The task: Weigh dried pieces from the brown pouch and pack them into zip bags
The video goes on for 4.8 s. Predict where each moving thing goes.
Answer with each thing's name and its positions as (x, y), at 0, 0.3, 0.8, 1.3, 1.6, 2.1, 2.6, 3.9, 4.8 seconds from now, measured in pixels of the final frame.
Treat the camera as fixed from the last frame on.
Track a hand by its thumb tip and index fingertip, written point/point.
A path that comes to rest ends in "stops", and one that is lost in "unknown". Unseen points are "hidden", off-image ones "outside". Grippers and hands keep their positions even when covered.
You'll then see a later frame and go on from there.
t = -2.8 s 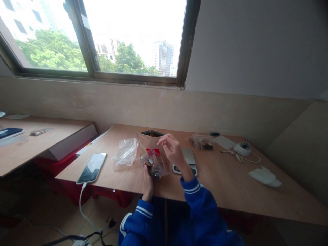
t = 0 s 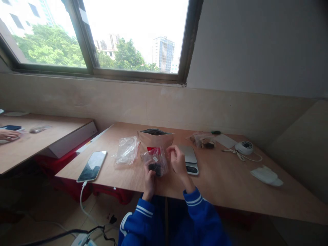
clear zip bag with red seal: hidden (158, 160) (158, 161) (159, 162) (160, 163) (157, 164) (158, 164) (161, 169) (127, 148)
dark round dried pieces: hidden (156, 168) (157, 168) (159, 169) (159, 169) (170, 156) (159, 130) hidden hidden
right hand: (171, 150)/(167, 150) (163, 163)/(159, 162) (158, 164)/(156, 162) (157, 165)/(157, 164) (157, 169)/(157, 167) (173, 157)/(174, 153) (161, 129)/(159, 128) (165, 170)/(165, 164) (204, 144)/(203, 144)

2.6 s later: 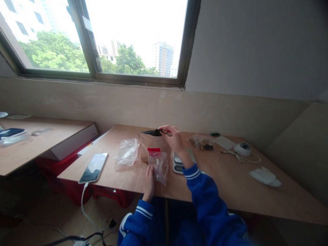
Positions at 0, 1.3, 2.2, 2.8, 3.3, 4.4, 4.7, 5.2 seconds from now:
clear zip bag with red seal: (158, 166) (161, 170) (128, 150) (130, 153) hidden hidden hidden hidden
clear zip bag with red seal: (204, 143) (204, 143) (203, 141) (210, 173) (187, 188) (170, 174) (170, 171) (167, 171)
left hand: (152, 166)/(155, 168) (157, 169)/(154, 171) (121, 147)/(113, 147) (134, 151)/(137, 148) (179, 173)/(174, 179) (171, 171)/(167, 180) (171, 169)/(167, 177) (170, 170)/(165, 179)
right hand: (161, 131)/(159, 130) (165, 171)/(164, 165) (203, 146)/(202, 146) (228, 161)/(230, 164) (188, 163)/(189, 160) (170, 172)/(167, 177) (172, 170)/(169, 175) (168, 172)/(165, 179)

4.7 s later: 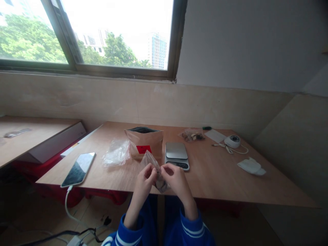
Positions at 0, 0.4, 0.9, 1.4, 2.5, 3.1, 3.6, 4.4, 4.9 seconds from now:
clear zip bag with red seal: (155, 170) (152, 171) (149, 166) (173, 162) (155, 168) (155, 166) (153, 163) (147, 160) (134, 158)
flat tan dried slice: hidden hidden hidden (172, 166) (156, 160) (156, 162) (154, 164) (168, 158) (149, 125)
pale dried chunk: hidden hidden hidden hidden hidden hidden hidden (153, 166) (140, 164)
bunch of dark dried slices: hidden hidden hidden hidden hidden hidden hidden (142, 167) (131, 166)
left hand: (159, 167)/(155, 175) (158, 168)/(153, 177) (159, 168)/(156, 177) (157, 170)/(158, 165) (152, 173)/(153, 164) (151, 172)/(152, 164) (148, 170)/(151, 164) (145, 168)/(146, 161) (132, 165)/(134, 159)
right hand: (160, 168)/(158, 173) (156, 170)/(153, 178) (159, 165)/(156, 168) (188, 155)/(184, 156) (155, 179)/(158, 157) (157, 175)/(158, 162) (158, 169)/(157, 164) (164, 161)/(165, 154) (145, 128)/(140, 125)

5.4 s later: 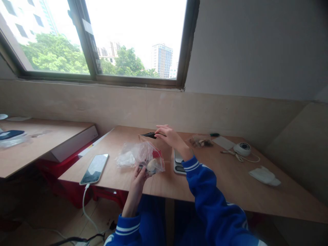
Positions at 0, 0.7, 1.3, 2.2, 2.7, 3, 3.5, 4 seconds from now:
clear zip bag with red seal: (149, 159) (152, 159) (148, 157) (149, 158) (150, 158) (151, 160) (138, 158) (131, 160)
bunch of dark dried slices: (143, 167) (149, 165) (146, 161) (144, 163) (145, 164) (148, 164) (162, 148) (158, 131)
left hand: (145, 167)/(145, 160) (151, 168)/(150, 158) (147, 166)/(148, 159) (146, 167)/(146, 162) (147, 167)/(148, 162) (150, 169)/(152, 166) (135, 166)/(135, 159) (129, 167)/(129, 161)
right hand: (154, 135)/(154, 134) (159, 160)/(158, 156) (157, 163)/(158, 159) (159, 135)/(156, 138) (163, 152)/(159, 153) (151, 162)/(149, 157) (163, 148)/(163, 146) (156, 133)/(153, 125)

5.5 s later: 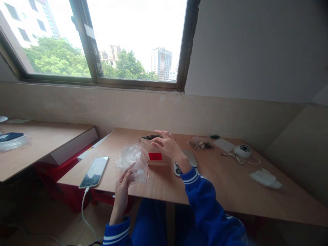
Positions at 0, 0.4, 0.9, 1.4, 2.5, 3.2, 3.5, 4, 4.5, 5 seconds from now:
clear zip bag with red seal: (134, 163) (140, 161) (143, 168) (131, 155) hidden hidden hidden hidden hidden hidden
clear zip bag with red seal: (202, 144) (202, 144) (202, 144) (202, 144) (189, 177) (174, 174) (163, 170) (164, 167) (184, 171) (170, 168)
round cream dried slice: hidden hidden hidden hidden (192, 176) hidden hidden hidden (176, 170) (164, 166)
left hand: (131, 170)/(133, 164) (140, 171)/(139, 162) (137, 177)/(137, 171) (122, 155)/(111, 152) (169, 171)/(172, 168) (175, 174)/(172, 183) (168, 170)/(165, 179) (169, 170)/(167, 184) (171, 176)/(177, 192) (167, 171)/(166, 165)
right hand: (152, 144)/(151, 142) (150, 154)/(154, 144) (172, 150)/(169, 151) (197, 148)/(199, 146) (203, 156)/(202, 159) (178, 166)/(177, 165) (166, 179)/(166, 176) (170, 172)/(170, 176) (195, 162)/(194, 166) (183, 165)/(183, 165)

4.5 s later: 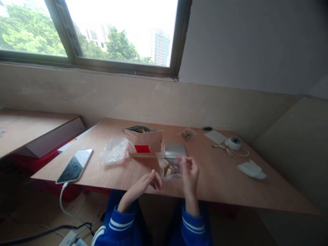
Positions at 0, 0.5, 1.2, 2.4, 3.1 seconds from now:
clear zip bag with red seal: (170, 166) (155, 163) (145, 158) (136, 155) (135, 153)
round cream dried slice: (162, 164) (151, 160) (152, 158) hidden hidden
left hand: (157, 171)/(162, 187) (153, 166)/(154, 159) (143, 162)/(146, 157) (136, 163)/(137, 154) (141, 162)/(145, 156)
right hand: (183, 156)/(183, 160) (170, 160)/(170, 159) (152, 163)/(151, 154) (151, 131)/(145, 132) (143, 165)/(137, 156)

